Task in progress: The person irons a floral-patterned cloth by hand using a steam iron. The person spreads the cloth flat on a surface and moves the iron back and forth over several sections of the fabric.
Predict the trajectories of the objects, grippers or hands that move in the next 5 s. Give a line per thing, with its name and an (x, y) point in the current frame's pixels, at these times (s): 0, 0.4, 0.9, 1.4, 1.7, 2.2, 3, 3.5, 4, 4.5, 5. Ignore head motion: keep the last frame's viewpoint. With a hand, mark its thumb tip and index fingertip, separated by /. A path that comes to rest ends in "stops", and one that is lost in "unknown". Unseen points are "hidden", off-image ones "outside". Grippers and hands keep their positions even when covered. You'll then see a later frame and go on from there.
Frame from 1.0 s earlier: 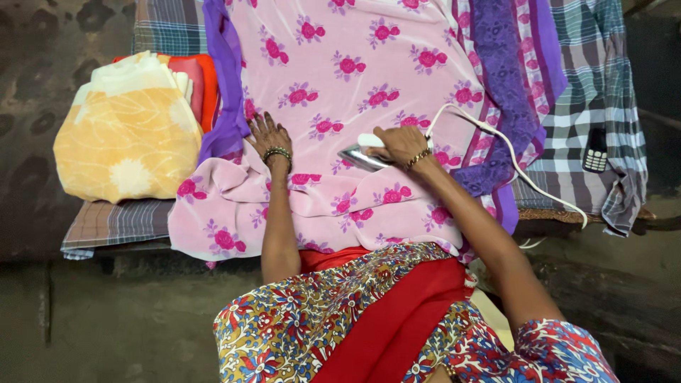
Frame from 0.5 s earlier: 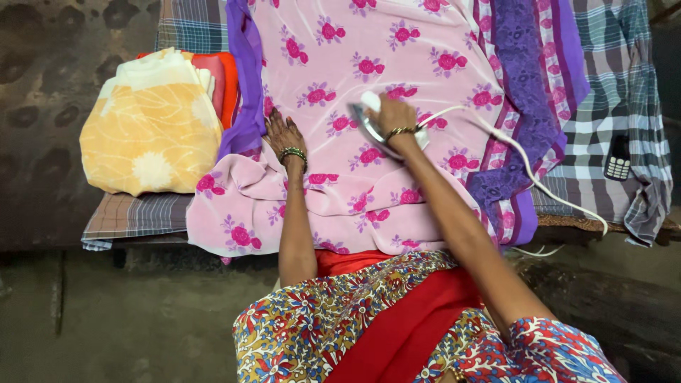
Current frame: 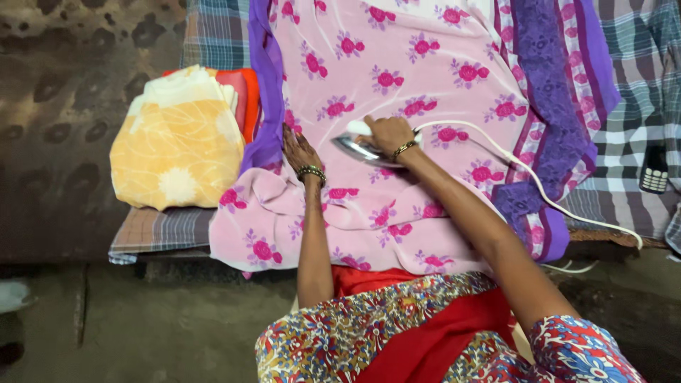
white electric iron: (372, 144) (386, 106) (352, 125) (352, 94) (333, 120) (324, 60) (363, 60) (429, 84) (422, 131) (540, 106) (543, 102)
left hand: (297, 132)/(284, 124) (306, 131)/(297, 127) (304, 126)/(284, 122) (303, 124)/(286, 118) (301, 122)/(280, 118) (315, 131)/(294, 123) (311, 130)/(287, 123) (313, 131)/(289, 123) (320, 135)/(304, 127) (412, 208)/(402, 180) (441, 180)/(444, 174)
right hand: (357, 139)/(370, 121) (374, 93)/(391, 84) (338, 121)/(352, 106) (336, 82)/(351, 75) (316, 125)/(326, 108) (311, 56)/(327, 45) (352, 48)/(366, 39) (418, 68)/(434, 62) (403, 118)/(416, 106) (524, 83)/(548, 80) (464, 200)/(459, 156)

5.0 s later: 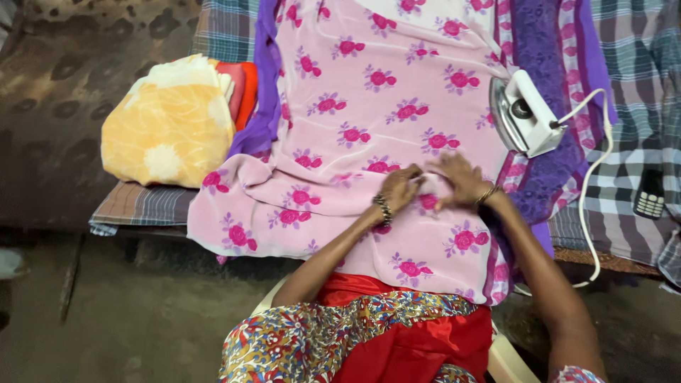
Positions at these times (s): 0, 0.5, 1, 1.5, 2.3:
pink floral cloth with purple border: (402, 133) (403, 132) (412, 126) (411, 120) (418, 131)
left hand: (418, 180)/(421, 175) (327, 161)/(313, 132) (298, 141)/(261, 126) (270, 110)/(257, 107) (283, 171)/(261, 155)
right hand: (439, 202)/(438, 159) (466, 173)/(460, 163) (505, 181)/(505, 164) (524, 186)/(509, 163) (497, 201)/(504, 167)

